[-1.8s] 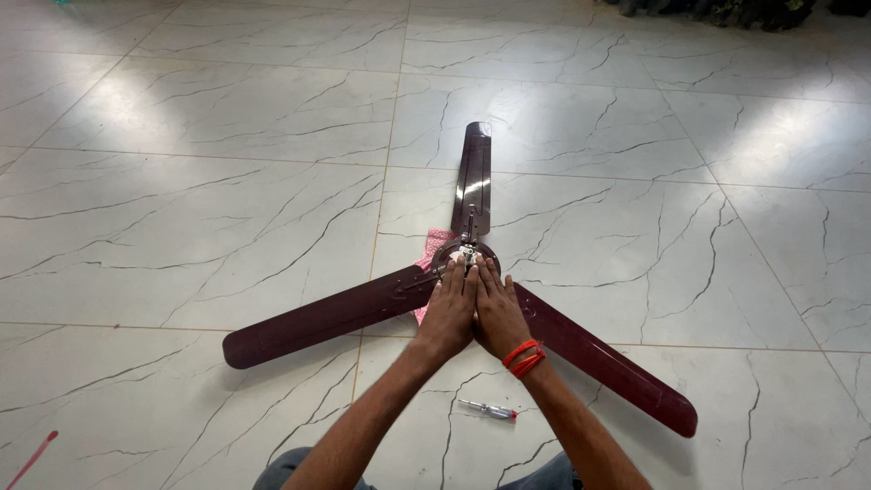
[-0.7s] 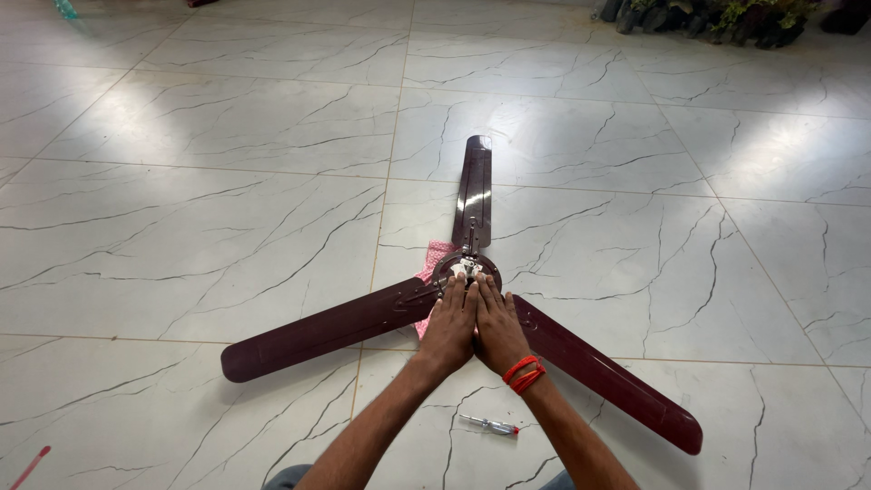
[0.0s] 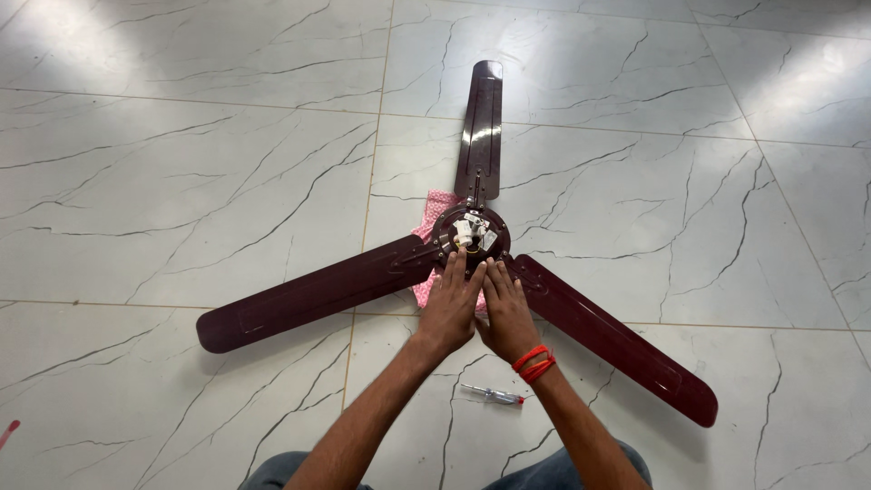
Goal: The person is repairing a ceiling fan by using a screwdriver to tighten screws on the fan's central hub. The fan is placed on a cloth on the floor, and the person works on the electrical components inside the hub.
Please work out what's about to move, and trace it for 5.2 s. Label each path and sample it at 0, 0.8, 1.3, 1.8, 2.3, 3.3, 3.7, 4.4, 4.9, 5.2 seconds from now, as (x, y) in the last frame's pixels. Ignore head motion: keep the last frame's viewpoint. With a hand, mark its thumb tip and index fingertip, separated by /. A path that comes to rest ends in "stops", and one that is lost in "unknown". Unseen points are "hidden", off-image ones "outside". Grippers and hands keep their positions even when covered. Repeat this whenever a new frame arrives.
screwdriver with clear handle and red cap: (494, 395) (490, 333) (486, 235) (478, 226) (471, 231) (474, 245) (475, 245) (510, 261) (520, 264) (516, 265)
maroon three-blade ceiling fan: (471, 235) (471, 235) (471, 235) (468, 237) (466, 242) (466, 255) (464, 255) (463, 245) stops
pink patterned cloth: (433, 231) (433, 231) (433, 231) (433, 231) (433, 247) stops
left hand: (465, 312)/(481, 262) (442, 315)/(448, 270) (427, 315)/(422, 266) (424, 313)/(431, 272) (418, 308)/(433, 292) (426, 323)/(440, 321) (427, 323)/(441, 321) (447, 310)/(450, 289) (412, 300)/(386, 254) (417, 311)/(392, 261)
right hand: (472, 318)/(484, 268) (486, 345)/(488, 343) (473, 242)/(485, 238) (468, 223)/(471, 220) (466, 231)/(470, 227) (467, 244)/(469, 239) (465, 248)/(470, 239) (514, 273)/(514, 259) (521, 275)/(526, 266) (516, 274)/(524, 265)

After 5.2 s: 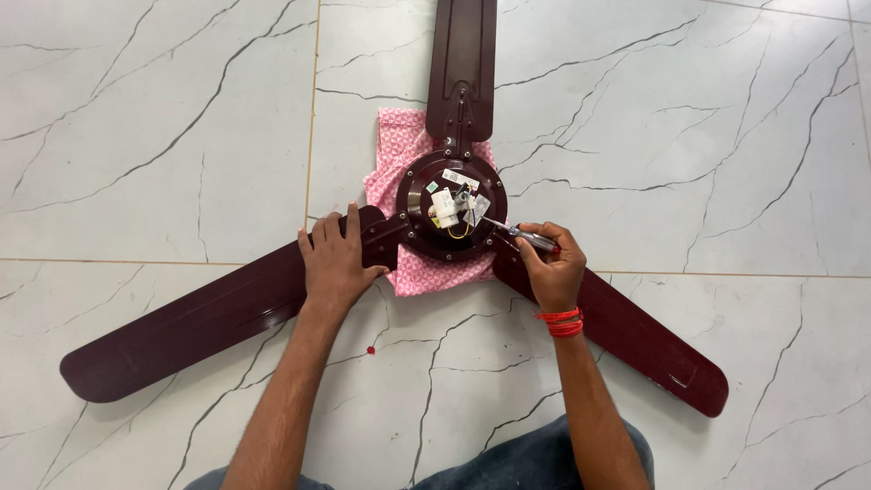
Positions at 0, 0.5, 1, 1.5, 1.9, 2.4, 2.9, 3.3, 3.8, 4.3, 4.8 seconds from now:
screwdriver with clear handle and red cap: (525, 235) (523, 236) (494, 240) (488, 241) (482, 244) (481, 249) (487, 243) (485, 246) stops
left hand: (387, 274)/(350, 206) (393, 268)/(354, 199) (445, 313)/(439, 242) (445, 310)/(442, 249) (445, 310)/(443, 250) (448, 315)/(444, 254) (457, 313)/(451, 252) (464, 311)/(449, 254) (455, 310)/(451, 251) (451, 311)/(449, 254) (446, 310)/(448, 252)
right hand: (521, 239)/(534, 226) (523, 237)/(541, 226) (485, 241)/(493, 235) (480, 242)/(489, 236) (471, 244)/(482, 239) (466, 249)/(481, 242) (476, 243)/(489, 240) (474, 244)/(485, 241) (467, 251)/(481, 247) (469, 248)/(483, 245) (465, 249)/(477, 239)

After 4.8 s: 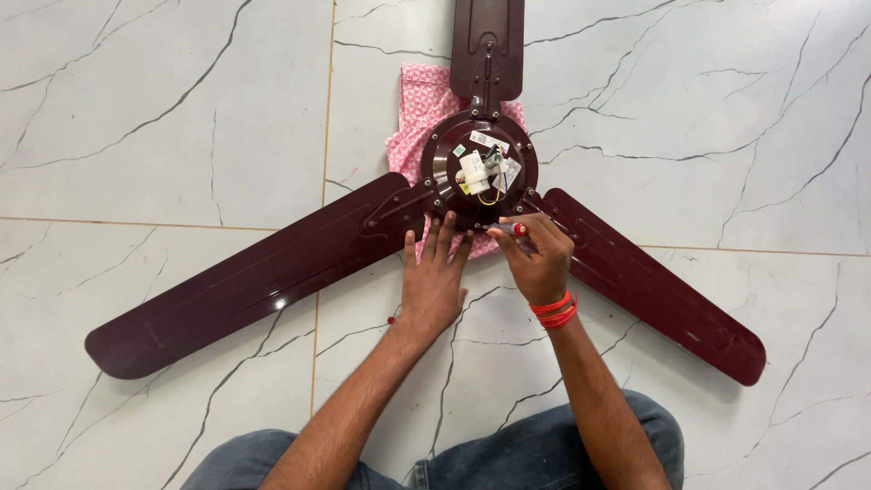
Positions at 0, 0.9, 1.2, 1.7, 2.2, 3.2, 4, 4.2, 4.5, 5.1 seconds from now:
screwdriver with clear handle and red cap: (505, 229) (506, 224) (503, 224) (498, 206) (502, 210) (500, 219) (500, 213) (495, 220) stops
left hand: (463, 294)/(466, 233) (461, 293)/(466, 234) (461, 295)/(465, 236) (456, 277)/(459, 216) (472, 262)/(466, 210) (450, 296)/(455, 239) (453, 281)/(460, 220) stops
right hand: (490, 230)/(502, 220) (489, 225)/(504, 223) (488, 223)/(503, 221) (487, 206)/(495, 199) (491, 210)/(503, 204) (491, 222)/(507, 218) (485, 212)/(501, 210) (482, 219)/(496, 217) (483, 215)/(497, 210) (481, 220)/(491, 206)

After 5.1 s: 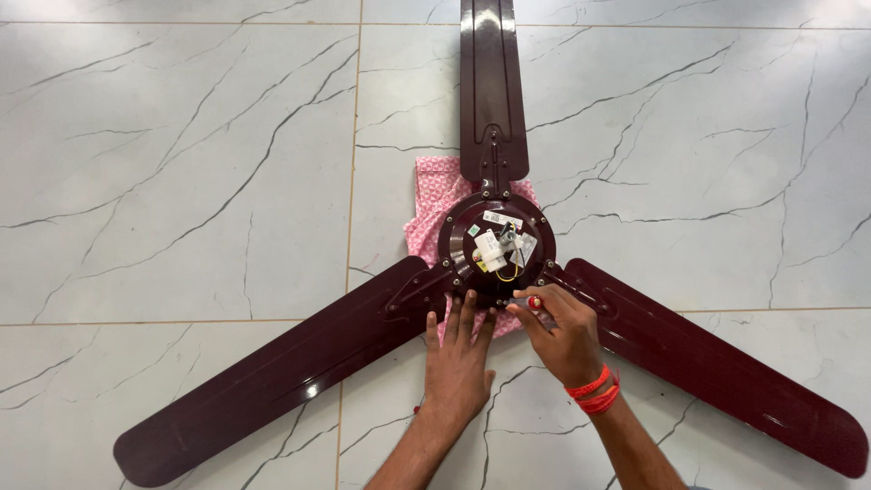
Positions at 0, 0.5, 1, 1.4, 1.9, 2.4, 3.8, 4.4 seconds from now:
right hand: (510, 307)/(519, 292) (522, 305)/(532, 276) (517, 302)/(528, 283) (516, 303)/(529, 287) (526, 300)/(532, 275) (520, 303)/(534, 285) (534, 290)/(544, 306) (527, 306)/(550, 308)

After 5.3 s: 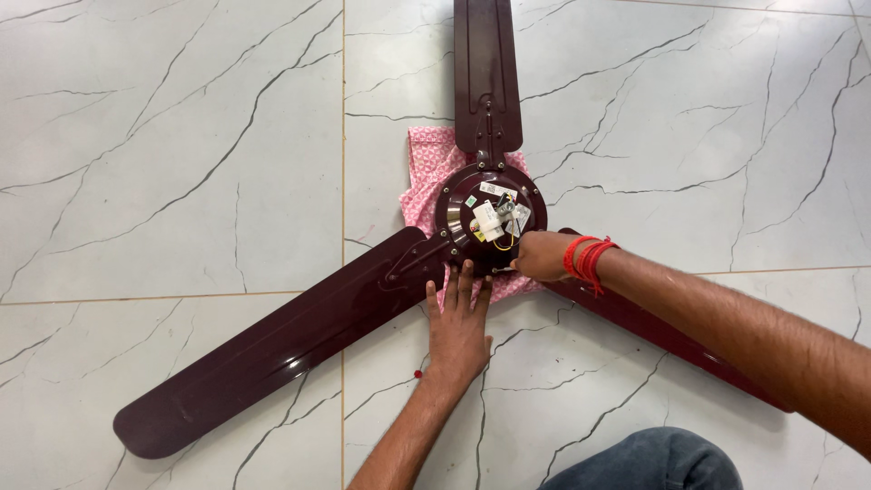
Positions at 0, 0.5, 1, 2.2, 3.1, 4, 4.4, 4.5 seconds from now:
screwdriver with clear handle and red cap: (506, 268) (496, 271) hidden (570, 240) (562, 245) (561, 244) (569, 239) (570, 240)
right hand: (513, 266)/(543, 280) (523, 273)/(531, 276) (510, 279)/(520, 275) (577, 244)/(587, 225) (557, 246)/(562, 238) (554, 245)/(560, 235) (564, 237)/(568, 233) (566, 238)/(569, 234)

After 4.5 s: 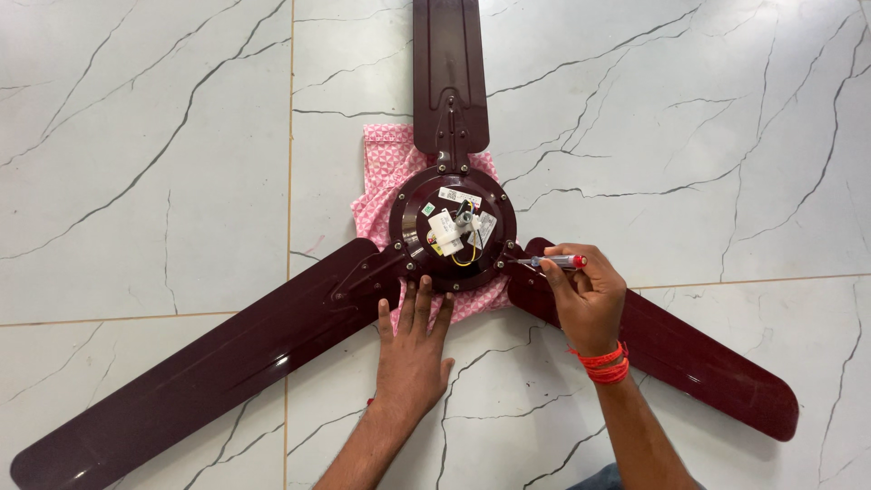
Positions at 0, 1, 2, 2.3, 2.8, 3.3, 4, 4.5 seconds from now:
screwdriver with clear handle and red cap: (550, 261) (538, 261) (528, 264) (541, 257) (522, 264) (516, 265) hidden hidden
right hand: (545, 260)/(549, 255) (532, 264)/(545, 237) (525, 270)/(529, 251) (540, 258)/(549, 245) (537, 272)/(535, 265) (524, 264)/(548, 281) (524, 269)/(533, 272) (526, 270)/(529, 270)

